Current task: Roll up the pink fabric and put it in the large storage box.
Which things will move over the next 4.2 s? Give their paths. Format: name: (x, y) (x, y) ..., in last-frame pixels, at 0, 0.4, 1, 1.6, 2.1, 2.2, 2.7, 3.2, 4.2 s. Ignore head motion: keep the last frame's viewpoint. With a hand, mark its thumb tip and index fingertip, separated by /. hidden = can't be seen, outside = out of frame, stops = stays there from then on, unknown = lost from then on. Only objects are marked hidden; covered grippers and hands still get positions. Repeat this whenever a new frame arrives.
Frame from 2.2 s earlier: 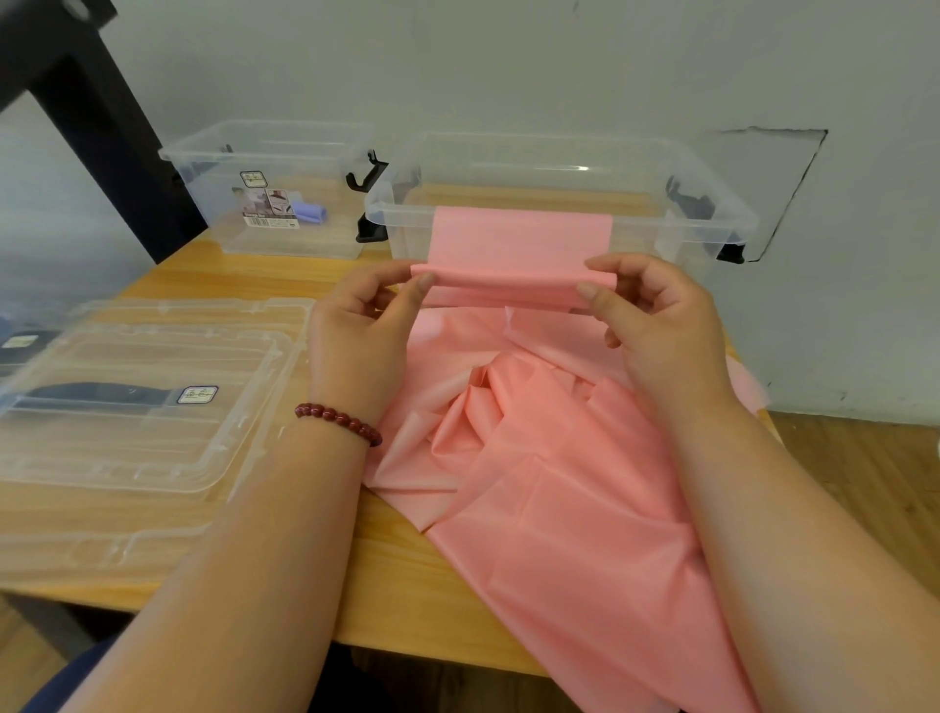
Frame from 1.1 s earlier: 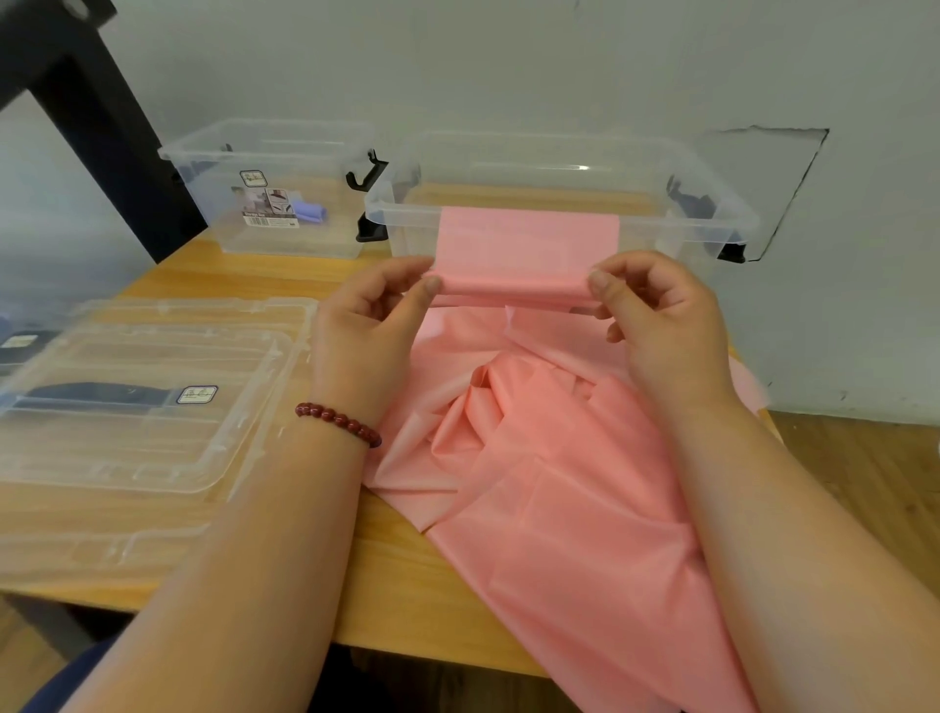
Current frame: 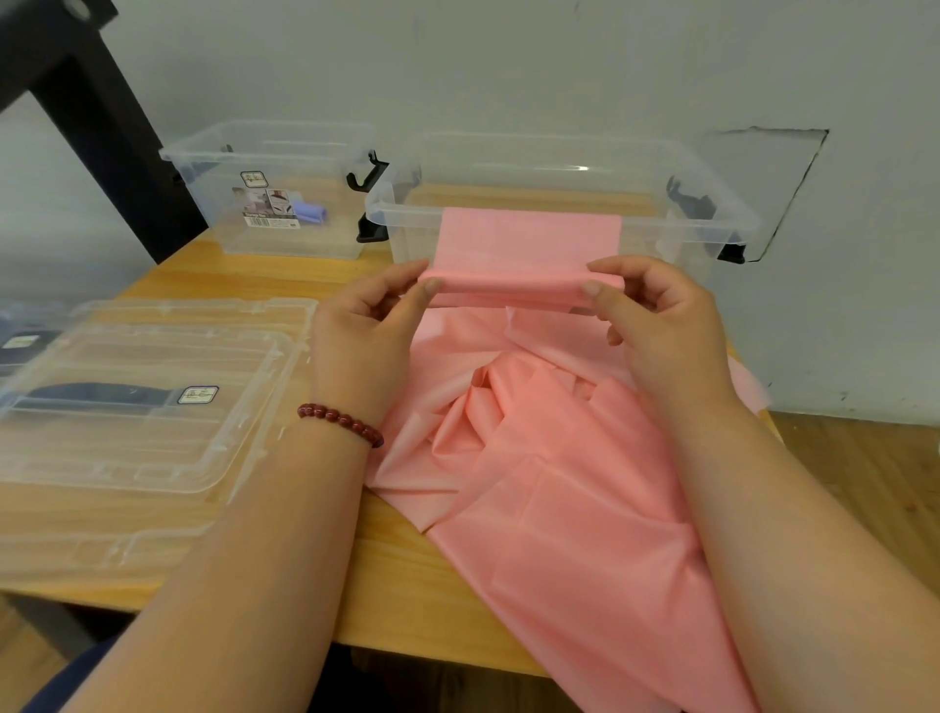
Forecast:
left hand: (432, 278)/(425, 253) (438, 281)/(446, 265) (442, 283)/(456, 271) (444, 292)/(449, 275) (434, 292)/(447, 270) (437, 290)/(447, 271) (435, 290)/(451, 267) (444, 289)/(453, 283) (443, 290)/(442, 256)
right hand: (582, 282)/(589, 266) (600, 276)/(601, 272) (603, 285)/(607, 288) (585, 284)/(587, 268) (588, 282)/(590, 269) (588, 284)/(592, 265) (586, 285)/(587, 275) (591, 279)/(591, 279) (593, 279)/(599, 282)

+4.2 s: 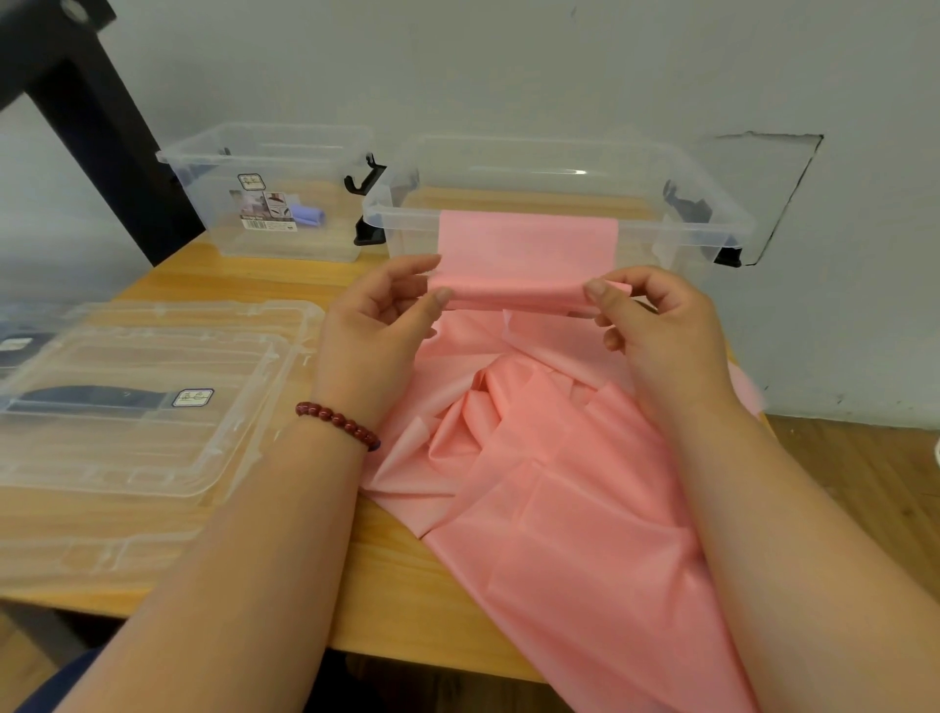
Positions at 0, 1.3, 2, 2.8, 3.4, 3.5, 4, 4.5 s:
pink fabric strip: (524, 269) (527, 269) (522, 264) (520, 263) (517, 254) (516, 253) (512, 245) (511, 237)
left hand: (440, 292)/(439, 259) (439, 295)/(441, 266) (431, 287)/(437, 266) (428, 282)/(429, 257) (425, 256)/(430, 247) (429, 253)/(434, 241) (417, 224)/(427, 219) (417, 213)/(424, 204)
right hand: (590, 282)/(595, 285) (580, 302)/(584, 272) (593, 292)/(589, 270) (589, 282)/(586, 266) (581, 268)/(578, 266) (579, 271)/(578, 264) (572, 264)/(580, 256) (585, 257)/(587, 245)

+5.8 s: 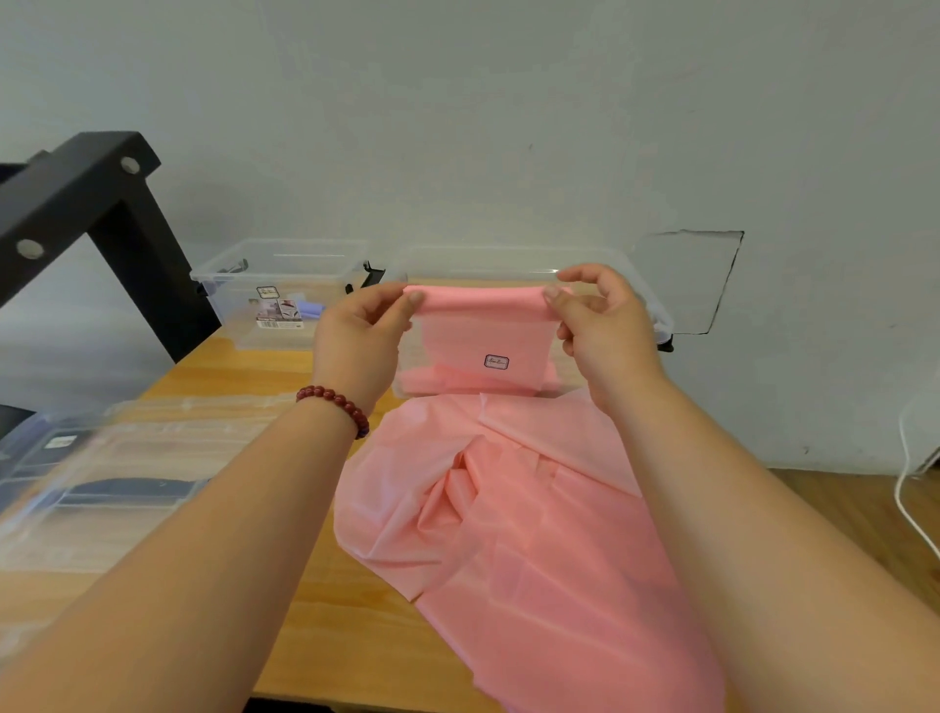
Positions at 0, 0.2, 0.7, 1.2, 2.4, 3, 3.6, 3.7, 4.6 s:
pink fabric strip: (485, 318) (486, 313) (485, 307) (495, 309) (503, 309) (501, 312) (500, 310) (496, 311) (491, 311)
left hand: (410, 288)/(418, 285) (410, 281)/(415, 274) (415, 276)/(417, 268) (428, 288)/(422, 263) (440, 288)/(421, 260) (436, 298)/(416, 260) (427, 281)/(436, 271) (422, 274)/(427, 266) (423, 284)/(423, 275)
right hand: (546, 288)/(555, 279) (545, 279)/(550, 271) (543, 283)/(550, 274) (549, 289)/(558, 268) (551, 293)/(556, 270) (554, 288)/(557, 293) (557, 274)/(555, 269) (545, 290)/(551, 268) (549, 288)/(552, 252)

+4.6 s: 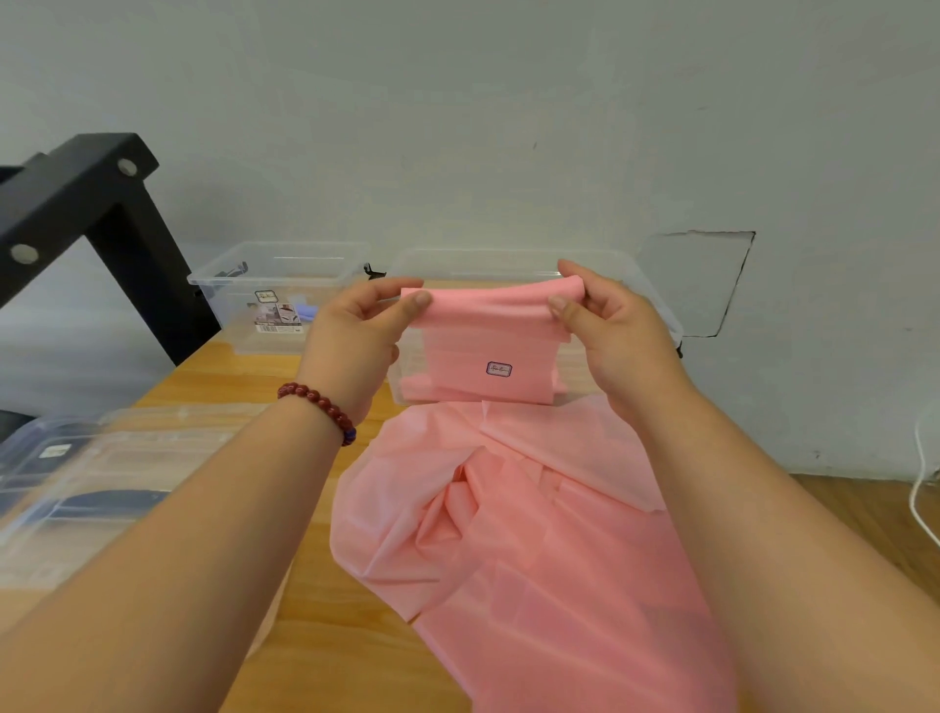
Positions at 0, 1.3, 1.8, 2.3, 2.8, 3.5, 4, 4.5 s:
left hand: (421, 291)/(422, 282) (416, 276)/(418, 271) (415, 279)/(418, 274) (414, 279)/(417, 273) (416, 280)/(412, 270) (416, 278)/(410, 271) (409, 276)/(411, 251) (408, 275)/(415, 268)
right hand: (553, 295)/(556, 257) (555, 282)/(553, 270) (560, 276)/(558, 272) (542, 290)/(546, 270) (558, 279)/(551, 258) (550, 286)/(551, 269) stops

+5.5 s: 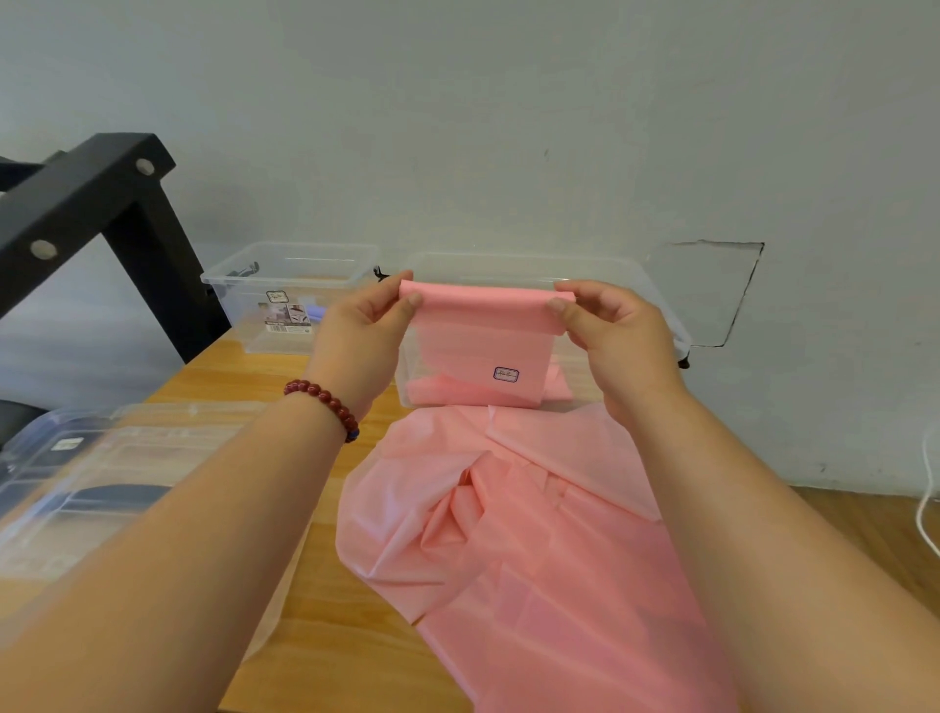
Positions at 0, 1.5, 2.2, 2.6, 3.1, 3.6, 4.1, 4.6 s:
left hand: (412, 291)/(410, 267) (433, 313)/(430, 282) (431, 309)/(428, 281) (424, 299)/(428, 282) (425, 301)/(431, 290) (427, 305)/(427, 290) (426, 307)/(424, 282) (420, 295)/(418, 279)

